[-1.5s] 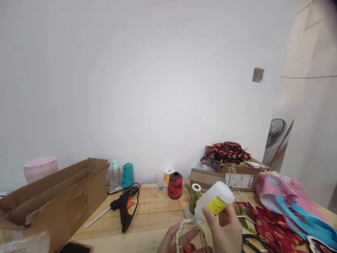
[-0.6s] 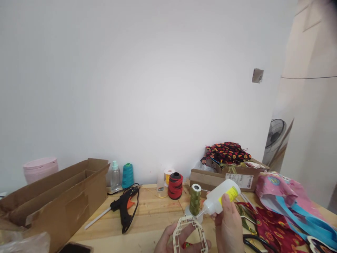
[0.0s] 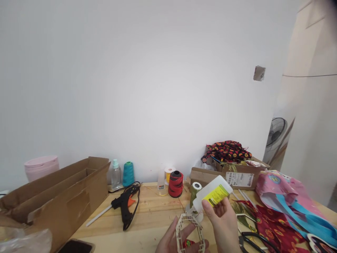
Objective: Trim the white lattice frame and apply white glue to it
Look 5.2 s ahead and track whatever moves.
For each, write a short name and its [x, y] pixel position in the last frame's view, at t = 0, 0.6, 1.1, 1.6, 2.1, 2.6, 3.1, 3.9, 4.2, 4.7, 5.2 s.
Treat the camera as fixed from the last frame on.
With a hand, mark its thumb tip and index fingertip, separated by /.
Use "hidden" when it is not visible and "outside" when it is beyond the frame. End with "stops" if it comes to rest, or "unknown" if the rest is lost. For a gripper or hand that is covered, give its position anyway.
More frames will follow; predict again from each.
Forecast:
white glue bottle with yellow label: [212, 195] [212, 196] [212, 197] [211, 197] [212, 197] [211, 197] [211, 197] [210, 199] [210, 199] [209, 199] [208, 202]
left hand: [177, 214]/[200, 223] [179, 217]/[201, 231] [180, 216]/[201, 231] [178, 216]/[202, 231] [178, 216]/[199, 230] [180, 219]/[194, 230] [179, 219]/[196, 235] [180, 218]/[197, 233] [181, 219]/[200, 231] [180, 219]/[200, 234] [180, 219]/[201, 229]
right hand: [205, 197]/[210, 196] [202, 200]/[208, 196] [201, 202]/[208, 202] [201, 202]/[210, 206] [201, 203]/[211, 211] [201, 203]/[212, 213] [201, 204]/[211, 212] [198, 206]/[209, 211] [199, 206]/[208, 209] [199, 208]/[207, 209] [197, 210]/[207, 218]

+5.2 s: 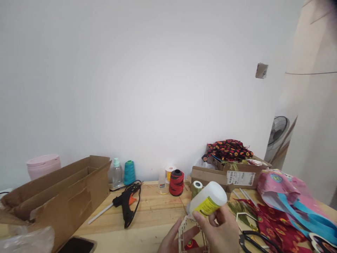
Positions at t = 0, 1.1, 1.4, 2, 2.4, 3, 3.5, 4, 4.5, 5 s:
white glue bottle with yellow label: [208, 200] [215, 211] [220, 208] [221, 207] [220, 208] [220, 207] [224, 208] [220, 215] [224, 208] [222, 209]
left hand: [180, 217]/[201, 227] [180, 216]/[199, 222] [179, 217]/[199, 218] [176, 216]/[197, 216] [177, 216]/[198, 216] [177, 216]/[197, 217] [177, 217]/[198, 216] stops
right hand: [197, 209]/[207, 216] [200, 215]/[212, 211] [202, 212]/[214, 214] [205, 210]/[217, 209] [205, 211]/[216, 210] [204, 210]/[216, 212] [204, 209]/[216, 205] [201, 214]/[215, 200] [205, 211]/[219, 199] [204, 211]/[217, 202]

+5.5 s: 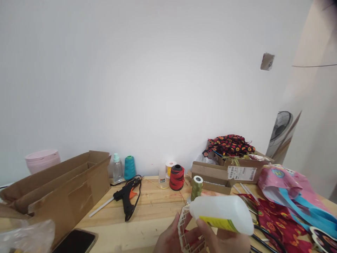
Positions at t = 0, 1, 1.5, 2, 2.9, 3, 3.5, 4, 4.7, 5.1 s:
white glue bottle with yellow label: [221, 213] [220, 210] [222, 209] [216, 218] [216, 217] [215, 222] [229, 201] [223, 204] [221, 207] [217, 211]
white octagonal lattice frame: [193, 230] [193, 230] [193, 229] [192, 229] [193, 229] [192, 229] [190, 225] [187, 222] [190, 225] [190, 224]
left hand: [181, 210]/[196, 206] [180, 209]/[197, 208] [179, 209]/[199, 208] [179, 208]/[197, 206] [180, 208]/[202, 210] [180, 208]/[202, 211] [177, 206]/[194, 207] [175, 206]/[191, 203] [179, 208]/[195, 207] [178, 206]/[195, 204]
right hand: [200, 211]/[216, 198] [203, 212]/[215, 192] [200, 213]/[214, 197] [198, 221]/[211, 202] [195, 222]/[210, 208] [194, 224]/[210, 206] [207, 201]/[219, 189] [203, 205]/[218, 187] [203, 207]/[212, 191] [200, 211]/[212, 189]

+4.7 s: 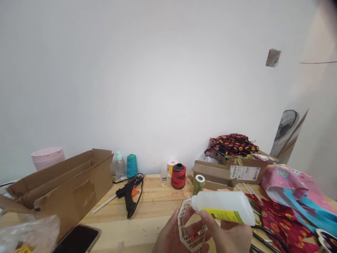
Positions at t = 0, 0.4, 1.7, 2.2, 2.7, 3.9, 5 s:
white glue bottle with yellow label: [223, 207] [219, 211] hidden hidden [220, 212] [229, 196] [225, 204]
white octagonal lattice frame: [192, 224] [192, 223] [191, 223] [191, 223] [192, 224] [185, 218] [183, 220]
left hand: [181, 206]/[197, 206] [180, 204]/[197, 203] [177, 205]/[196, 208] [177, 205]/[195, 206] [179, 203]/[200, 204] [171, 201]/[192, 207] [175, 202]/[191, 206]

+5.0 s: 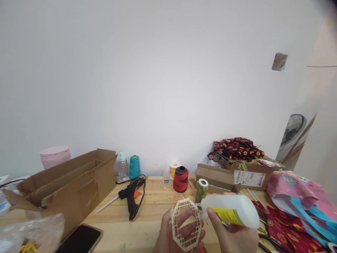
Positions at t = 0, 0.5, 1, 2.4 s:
white glue bottle with yellow label: [230, 210] [234, 207] [231, 196] [234, 210]
white octagonal lattice frame: [186, 224] [182, 221] [185, 220] [191, 229]
left hand: [178, 205]/[194, 211] [174, 203]/[189, 208] [173, 205]/[192, 210] [184, 210]/[198, 214]
right hand: [210, 206]/[220, 193] [213, 202]/[225, 201] [232, 190]/[223, 192] [209, 202]/[218, 210]

